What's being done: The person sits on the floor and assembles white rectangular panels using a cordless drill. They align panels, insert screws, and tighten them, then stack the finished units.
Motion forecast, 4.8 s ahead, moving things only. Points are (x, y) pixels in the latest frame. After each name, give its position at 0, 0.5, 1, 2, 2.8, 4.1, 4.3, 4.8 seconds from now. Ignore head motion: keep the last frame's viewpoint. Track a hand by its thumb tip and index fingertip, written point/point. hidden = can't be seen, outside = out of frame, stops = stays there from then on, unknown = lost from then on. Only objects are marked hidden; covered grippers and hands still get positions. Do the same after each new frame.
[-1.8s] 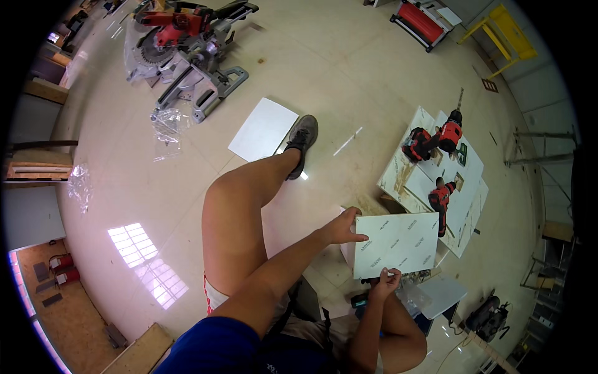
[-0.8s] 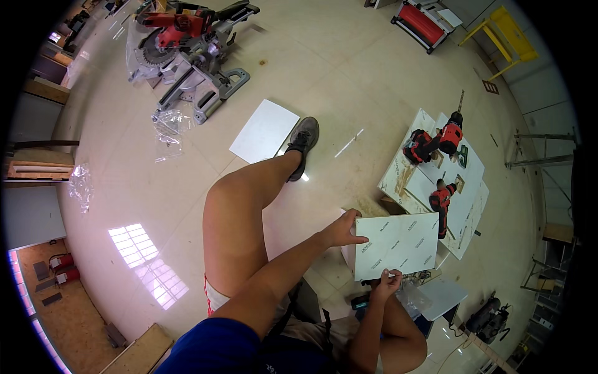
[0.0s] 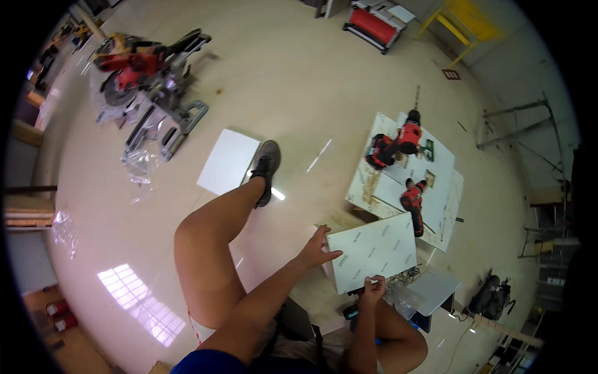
white panel with printed film: (373, 252) (370, 248) (370, 250) (360, 241) (363, 245) (353, 243) (348, 242) (346, 245)
left hand: (340, 253)/(329, 228) (332, 253)/(323, 230) (332, 252)/(324, 229) (321, 242)/(316, 221) (321, 239)/(319, 224) (318, 239)/(316, 224) (312, 239)/(309, 224) (308, 242)/(309, 227)
right hand: (367, 277)/(373, 279) (363, 275)/(369, 278) (361, 276)/(366, 279) (351, 267)/(355, 270) (355, 271)/(383, 273) (431, 303)/(438, 305) (416, 303)/(420, 309) (449, 303)/(447, 308)

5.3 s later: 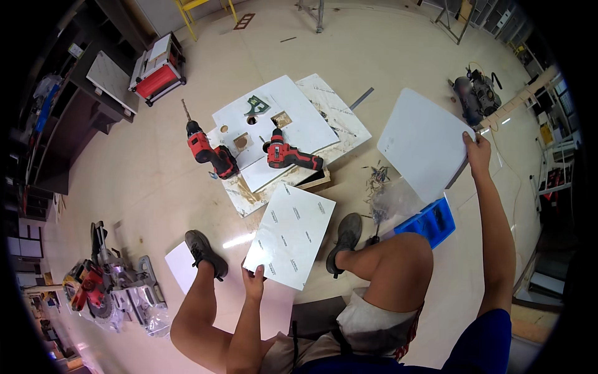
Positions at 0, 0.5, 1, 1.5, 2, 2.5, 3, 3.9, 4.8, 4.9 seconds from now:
white panel with printed film: (291, 236) (295, 227) (288, 240) (279, 255) (254, 257) (256, 276) (259, 281) (264, 280) (312, 249) (312, 249)
white panel with printed film: hidden hidden hidden (303, 260) hidden hidden hidden (231, 267) (276, 270) (276, 271)
small stool with rounded white top: (425, 143) (387, 179) (374, 195) (374, 210) (342, 214) (330, 224) (325, 230) (304, 207) stops
left hand: (261, 265)/(252, 256) (267, 258)/(255, 250) (265, 267)/(254, 260) (263, 272)/(251, 264) (245, 272)/(232, 262) (239, 299)/(225, 287) (240, 300)/(226, 284) (229, 295)/(216, 284) (272, 260)/(261, 254) (272, 259)/(262, 253)
right hand: (467, 133)/(468, 139) (440, 169)/(438, 173) (424, 197)/(421, 199) (420, 212)/(419, 214) (387, 239)/(383, 240) (371, 269)/(368, 269) (342, 220)/(333, 200) (281, 241)/(285, 231) (326, 219)/(337, 206) (326, 218)/(338, 207)

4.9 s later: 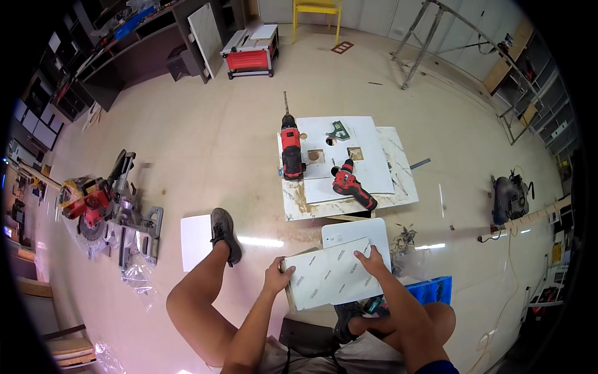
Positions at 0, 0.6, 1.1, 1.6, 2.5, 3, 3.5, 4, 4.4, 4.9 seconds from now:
white panel with printed film: (332, 274) (341, 278) (344, 276) (352, 270) (360, 266) (350, 269) (365, 263) (382, 255) (347, 265) (342, 257)
white panel with printed film: (291, 280) (299, 258) (302, 250) (305, 250) (311, 250) (307, 260) (304, 270) (289, 270) (276, 269) (272, 270)
left hand: (293, 268)/(284, 259) (293, 265)/(292, 255) (297, 252)/(296, 247) (314, 253)/(306, 249) (328, 247)/(319, 245) (315, 251)/(308, 246) (296, 259)/(290, 255) (275, 267)/(271, 260) (261, 266)/(258, 258) (258, 268)/(254, 258)
right hand: (355, 253)/(367, 247) (369, 247)/(372, 248) (371, 246)/(375, 246) (380, 240)/(384, 242) (390, 246)/(391, 243) (380, 247)/(382, 244) (395, 233)/(398, 231) (418, 237)/(418, 240) (382, 247)/(385, 246) (380, 248)/(383, 248)

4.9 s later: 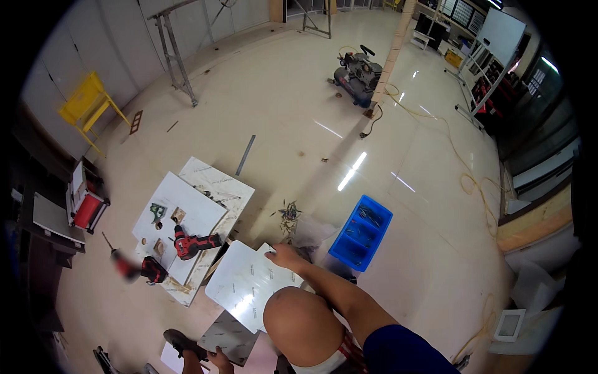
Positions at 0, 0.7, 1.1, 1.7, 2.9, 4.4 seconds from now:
white panel with printed film: (254, 285) (270, 290) stops
white panel with printed film: (229, 338) outside (190, 325) (281, 214) (271, 218) (297, 205)
plain white panel: (173, 357) (173, 357) (173, 357) (190, 358) (199, 357) (250, 278)
left hand: (218, 346)/(210, 342) outside outside (200, 367)/outside (200, 365)/(200, 367) (207, 288)/(196, 284)
right hand: (266, 254)/(273, 248) (213, 329)/(189, 296) (187, 296)/(190, 292) (292, 197)/(317, 185) (297, 198)/(310, 192) (362, 210)/(352, 211)

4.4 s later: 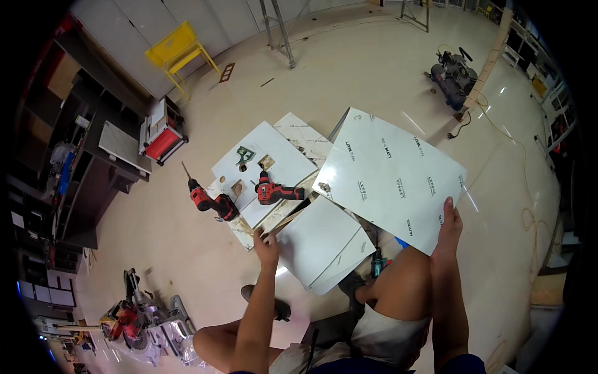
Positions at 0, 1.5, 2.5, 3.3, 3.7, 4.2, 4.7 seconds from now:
white panel with printed film: (344, 263) (340, 271) (340, 273) (341, 273) (341, 272) (343, 278) (343, 278)
white panel with printed film: (392, 178) (376, 185) (369, 195) (375, 199) (359, 212) (257, 288) (159, 321)
left hand: (273, 238)/(263, 232) (306, 286)/(309, 291) (315, 301)/(317, 300) (311, 295)/(313, 296) (298, 292)/(289, 293) (222, 321)/(221, 311) (159, 351)/(161, 344)
right hand: (447, 197)/(437, 197) (426, 193)/(421, 197) (415, 195)/(414, 204) (410, 192)/(412, 201) (387, 203)/(392, 208) (293, 261)/(294, 260) (306, 277)/(308, 279)

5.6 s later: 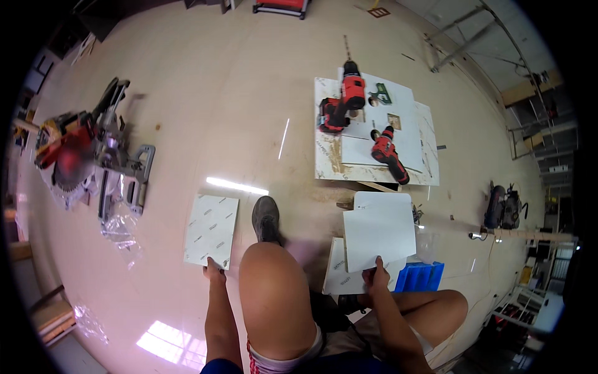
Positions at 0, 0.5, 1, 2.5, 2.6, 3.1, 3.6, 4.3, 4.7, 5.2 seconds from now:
white panel with printed film: (340, 271) (340, 271) (340, 271) (315, 228) (314, 227) (318, 228) (321, 232) (328, 239) (321, 232) (304, 229)
white panel with printed film: (211, 231) (216, 228) (215, 206) stops
plain white panel: (378, 236) (386, 238) (391, 225) (364, 221) (363, 222) (362, 223) (363, 230) (365, 230) (375, 224) (380, 225)
left hand: (210, 256)/(208, 255) (215, 256)/(216, 259) (292, 267)/(292, 254) (321, 240)/(310, 236) (322, 243)/(312, 238) (329, 250)/(318, 245) (330, 247)/(324, 245) (335, 243)/(333, 237) (334, 244)/(323, 234) (296, 238)/(286, 232)
right hand: (379, 258)/(373, 265) (390, 259)/(379, 255) (400, 247)/(390, 238) (368, 248)/(363, 242) (365, 249)/(361, 242) (361, 247)/(357, 242) (362, 251)/(357, 245) (366, 253)/(359, 247) (377, 249)/(369, 242) (375, 249)/(372, 241)

